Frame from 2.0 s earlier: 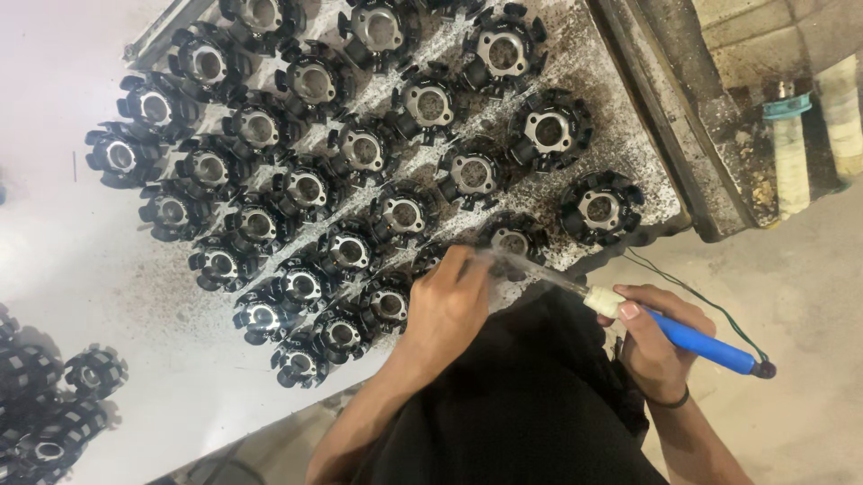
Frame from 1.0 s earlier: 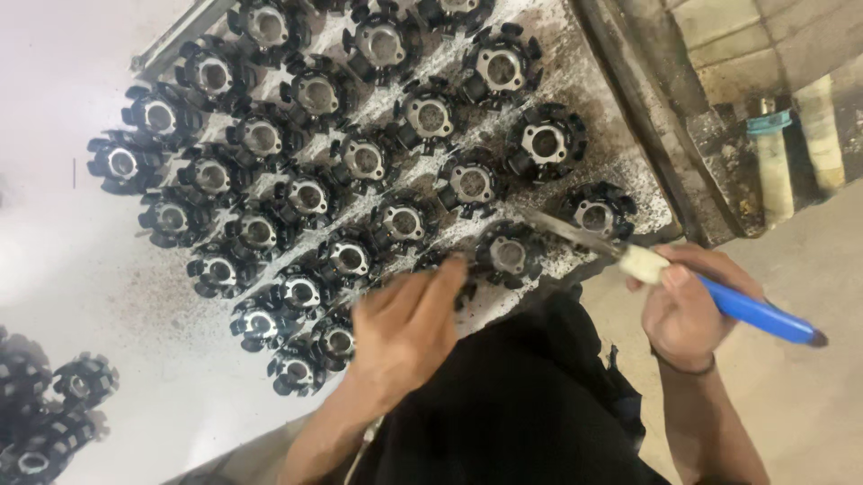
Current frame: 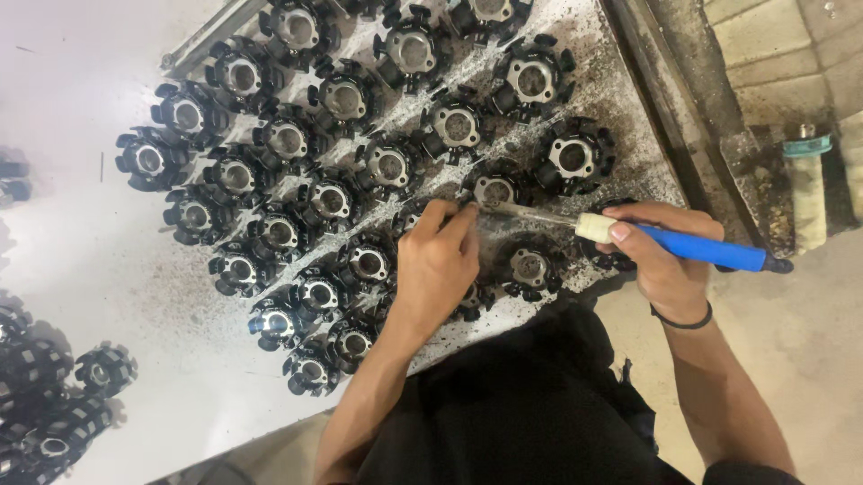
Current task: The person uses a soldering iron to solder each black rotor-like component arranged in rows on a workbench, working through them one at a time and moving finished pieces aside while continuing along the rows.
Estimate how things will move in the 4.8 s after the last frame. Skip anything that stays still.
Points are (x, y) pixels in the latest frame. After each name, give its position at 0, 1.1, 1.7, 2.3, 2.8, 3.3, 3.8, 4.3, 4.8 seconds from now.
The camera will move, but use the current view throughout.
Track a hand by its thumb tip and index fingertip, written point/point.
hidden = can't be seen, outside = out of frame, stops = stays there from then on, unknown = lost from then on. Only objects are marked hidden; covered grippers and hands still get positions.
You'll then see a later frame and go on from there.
blue-handled soldering iron: (628, 236) (675, 194) (584, 155) (581, 158) (583, 152) (581, 151) (535, 57) (531, 74) (528, 83)
thin silver solder wire: hidden (392, 395) (387, 318) (391, 317) (392, 309) (395, 314) (350, 273) (362, 251) (363, 250)
left hand: (469, 226)/(475, 207) (469, 222)/(473, 213) (418, 161)/(424, 137) (424, 153)/(434, 134) (429, 149)/(432, 139) (430, 139)/(429, 133) (357, 34)/(357, 9) (377, 73)/(382, 58) (377, 73)/(387, 57)
right hand: (617, 227)/(610, 213) (656, 186)/(644, 174) (574, 145)/(568, 136) (570, 148)/(564, 139) (576, 140)/(569, 134) (578, 139)/(570, 131) (525, 45)/(517, 33) (517, 63)/(510, 54) (509, 68)/(505, 58)

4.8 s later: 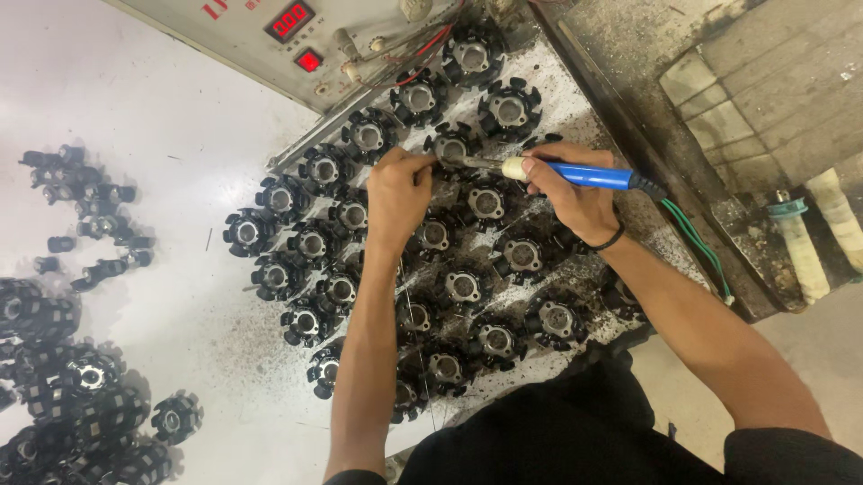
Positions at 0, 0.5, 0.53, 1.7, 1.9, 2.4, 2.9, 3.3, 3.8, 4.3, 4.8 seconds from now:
blue-handled soldering iron: (546, 171) (550, 162) (549, 164) (508, 103) (509, 106) (509, 106) (508, 105) (506, 105) (558, 74) (562, 80) (561, 80)
thin silver solder wire: (410, 310) (411, 308) (411, 307) (388, 276) (390, 279) (389, 268) (395, 267) (399, 267) (412, 253) (425, 239) (428, 241)
left hand: (426, 167)/(434, 156) (428, 163)/(431, 155) (427, 163)/(430, 156) (396, 117)/(398, 100) (397, 114)/(400, 105) (398, 110)/(404, 100) (401, 106)/(404, 98) (402, 106)/(402, 101) outside (445, 56)/(455, 33) (447, 54)/(453, 45)
right hand: (529, 161)/(527, 153) (535, 155)/(528, 149) (534, 155)/(528, 149) (486, 89)/(481, 83) (487, 91)/(484, 85) (486, 94)/(480, 90) (485, 89)/(480, 81) (481, 90)/(476, 81) (545, 48)/(540, 36) stops

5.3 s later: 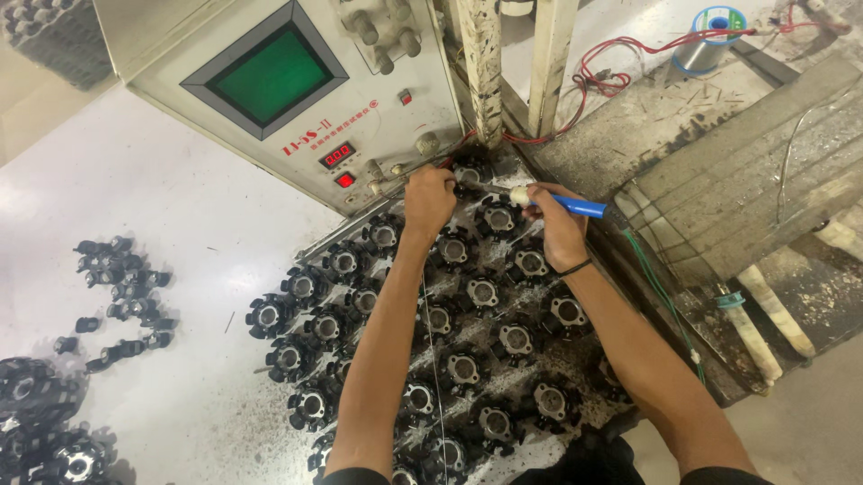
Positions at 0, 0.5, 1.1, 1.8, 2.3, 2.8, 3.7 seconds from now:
blue-handled soldering iron: (537, 199) (537, 199) (567, 223) (570, 246) (575, 246) (570, 247) (611, 301)
thin silver solder wire: (431, 330) (434, 328) (433, 358) (435, 353) (437, 355) (438, 357) (450, 395)
left hand: (456, 173)/(458, 171) (454, 174)/(458, 170) (479, 212)/(472, 202) (478, 216)/(484, 208) (479, 215)/(484, 209) (480, 214)/(483, 210) (502, 265)/(508, 257)
right hand: (530, 176)/(522, 175) (528, 174)/(521, 172) (561, 206)/(555, 199) (564, 230)/(557, 222) (567, 233)/(559, 227) (563, 231)/(557, 224) (606, 290)/(599, 281)

